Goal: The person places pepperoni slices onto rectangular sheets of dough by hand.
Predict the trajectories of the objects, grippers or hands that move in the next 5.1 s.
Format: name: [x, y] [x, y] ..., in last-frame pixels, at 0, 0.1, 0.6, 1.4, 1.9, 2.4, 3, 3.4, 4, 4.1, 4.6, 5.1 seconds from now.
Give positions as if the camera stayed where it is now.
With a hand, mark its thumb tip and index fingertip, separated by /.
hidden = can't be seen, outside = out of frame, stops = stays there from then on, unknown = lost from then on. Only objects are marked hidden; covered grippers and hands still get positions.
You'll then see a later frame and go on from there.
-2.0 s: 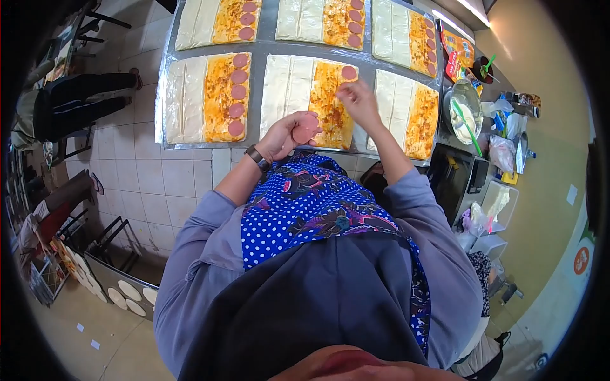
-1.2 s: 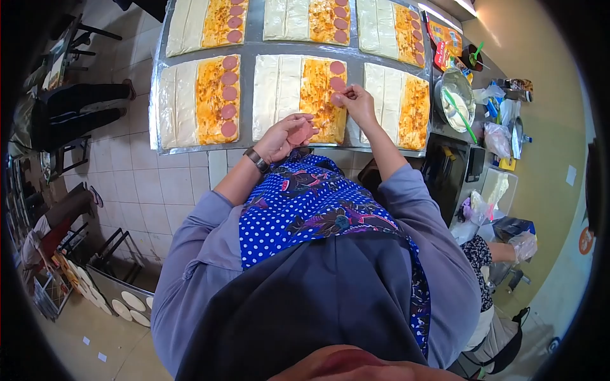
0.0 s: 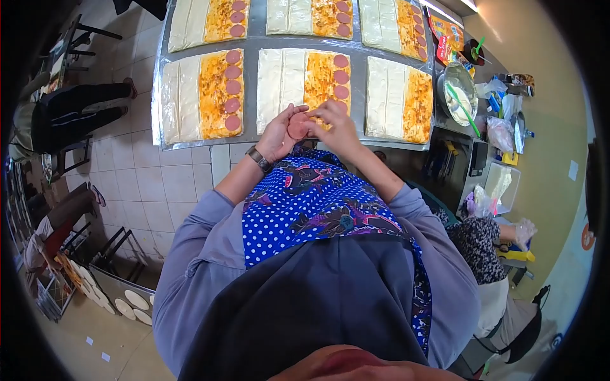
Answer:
stack of pepperoni slices: [298, 126] [300, 124] [286, 124] [294, 135] [304, 144] [309, 138] [316, 142] [310, 151] [312, 154] [318, 151] [373, 137] [381, 141]
round pink pepperoni slice: hidden hidden hidden hidden hidden [322, 131] [326, 137] [320, 146] [322, 151] [326, 148] [402, 123] [431, 82]
left hand: [290, 105]/[308, 110] [292, 107]/[308, 109] [281, 113]/[295, 111] [290, 131]/[301, 119] [303, 133]/[317, 131] [309, 124]/[318, 126] [314, 131]/[323, 133] [309, 142]/[316, 142] [313, 144]/[321, 148] [318, 141]/[325, 144] [371, 131]/[376, 133] [377, 136]/[380, 136]
right hand: [313, 120]/[317, 116] [303, 129]/[305, 122] [342, 124]/[346, 121] [320, 129]/[321, 121] [306, 147]/[309, 137] [325, 131]/[325, 122] [330, 138]/[326, 131] [325, 148]/[323, 140] [328, 152]/[328, 144] [328, 150]/[330, 142] [405, 124]/[405, 117] [433, 80]/[434, 79]

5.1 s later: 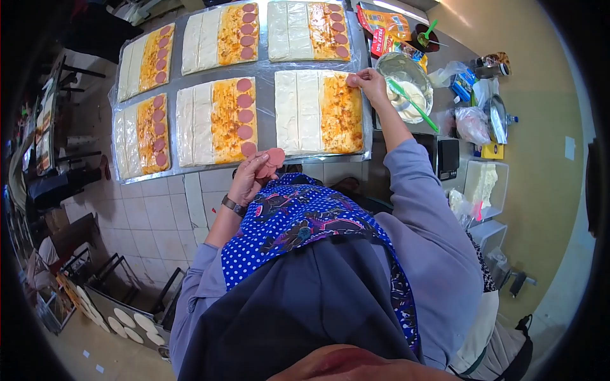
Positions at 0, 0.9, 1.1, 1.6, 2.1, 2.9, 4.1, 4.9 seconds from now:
stack of pepperoni slices: [272, 160] [271, 159] [273, 160] [281, 154] [282, 156] [292, 159] [287, 159] [284, 162]
round pink pepperoni slice: hidden hidden hidden [293, 146] [352, 113] stops
round pink pepperoni slice: hidden hidden hidden hidden hidden [305, 150] [353, 126] [353, 126]
round pink pepperoni slice: hidden hidden hidden hidden hidden hidden [294, 154] [356, 142]
left hand: [264, 156]/[272, 155] [264, 154]/[273, 153] [267, 154]/[276, 153] [280, 144]/[287, 142] [281, 149]/[287, 149] [291, 152]/[299, 149] [286, 162]/[299, 148] [277, 148]/[293, 151]
right hand: [354, 78]/[357, 76] [353, 95]/[356, 91] [353, 93]/[357, 90] [298, 143]/[295, 139] [355, 109]/[361, 106] [309, 148]/[309, 144] [291, 163]/[291, 156] [359, 142]/[363, 140]

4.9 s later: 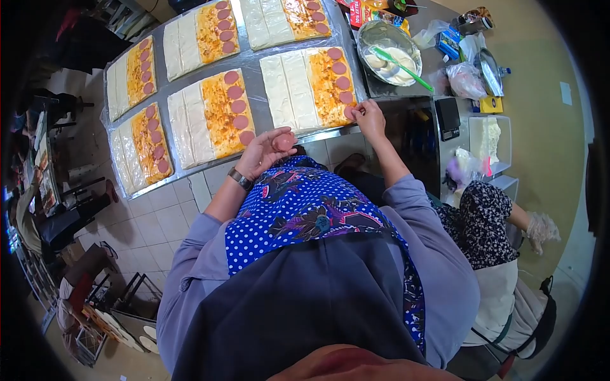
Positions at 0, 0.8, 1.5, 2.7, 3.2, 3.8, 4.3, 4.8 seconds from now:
stack of pepperoni slices: [283, 142] [268, 151] [236, 206] hidden hidden hidden hidden hidden
left hand: [274, 129]/[291, 130] [259, 138]/[274, 136] [235, 198]/[237, 194] [234, 260]/[233, 257] [225, 268]/[224, 265] [194, 284]/[192, 283] [171, 284]/[171, 282] [119, 255]/[120, 253]
right hand: [355, 112]/[359, 109] [358, 114]/[360, 111] [355, 71]/[345, 65] [349, 129]/[343, 123] [290, 197]/[285, 191] [166, 216]/[167, 217] [131, 210]/[133, 209] [117, 185]/[117, 181]

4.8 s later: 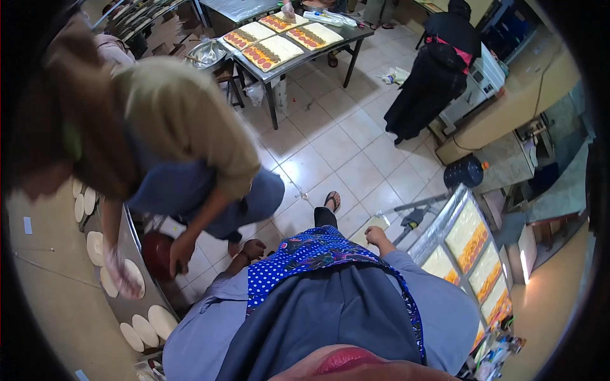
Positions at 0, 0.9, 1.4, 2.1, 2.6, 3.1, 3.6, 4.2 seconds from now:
stack of pepperoni slices: hidden hidden [351, 48] [362, 12] [365, 5] [369, 1] [366, 1] outside
left hand: [262, 250]/[264, 249] [296, 116]/[295, 119] [352, 48]/[354, 49] [365, 13]/[365, 12] [367, 5]/[367, 5] [372, 1]/[372, 1] [369, 1]/[368, 1] outside
right hand: [367, 240]/[366, 232] [383, 109]/[381, 108] [392, 62]/[390, 62] [399, 51]/[400, 51] [395, 39]/[396, 38] [393, 26]/[395, 26] [382, 6]/[381, 6] outside

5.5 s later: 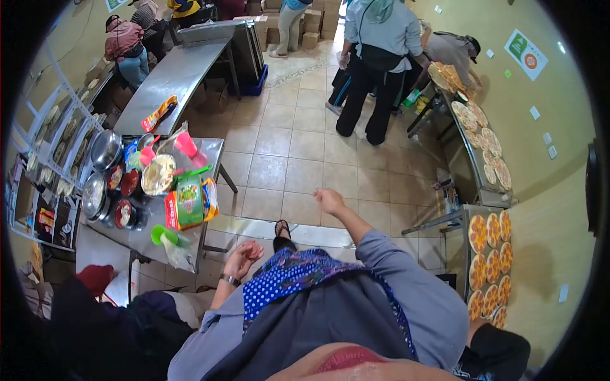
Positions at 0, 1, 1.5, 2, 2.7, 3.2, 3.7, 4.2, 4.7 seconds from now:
stack of pepperoni slices: [251, 251] [276, 51] [283, 21] [320, 19] [354, 26] [367, 30] hidden hidden hidden
left hand: [250, 245]/[253, 240] [277, 49]/[278, 51] [283, 20]/[285, 21] [321, 17]/[323, 20] [356, 26]/[356, 26] [366, 32]/[367, 32] [342, 43]/[342, 46] [332, 53]/[333, 56] [334, 76]/[334, 80]
right hand: [322, 199]/[319, 197] [327, 71]/[328, 73] [326, 63]/[327, 66] [329, 66]/[328, 69] [347, 52]/[345, 53] [318, 43]/[316, 44] [327, 31]/[326, 35] [294, 48]/[294, 51] [312, 36]/[313, 40]

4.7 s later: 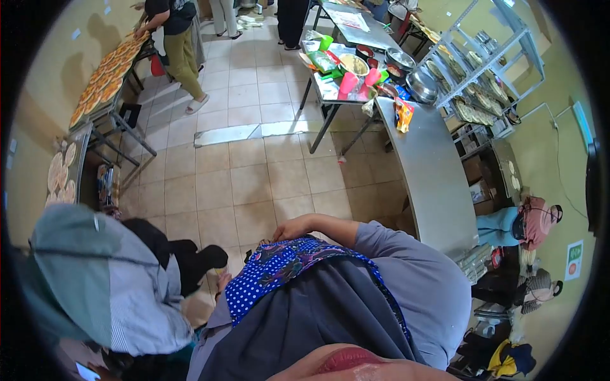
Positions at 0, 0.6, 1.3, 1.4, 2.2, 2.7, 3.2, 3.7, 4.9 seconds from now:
clear plastic glove: hidden hidden hidden hidden [233, 20] [252, 3] outside outside outside
left hand: [233, 264]/[232, 262] [234, 167]/[233, 168] [262, 85]/[264, 87] [250, 78]/[252, 79] [231, 21]/[232, 23] [244, 5]/[244, 5] outside outside outside

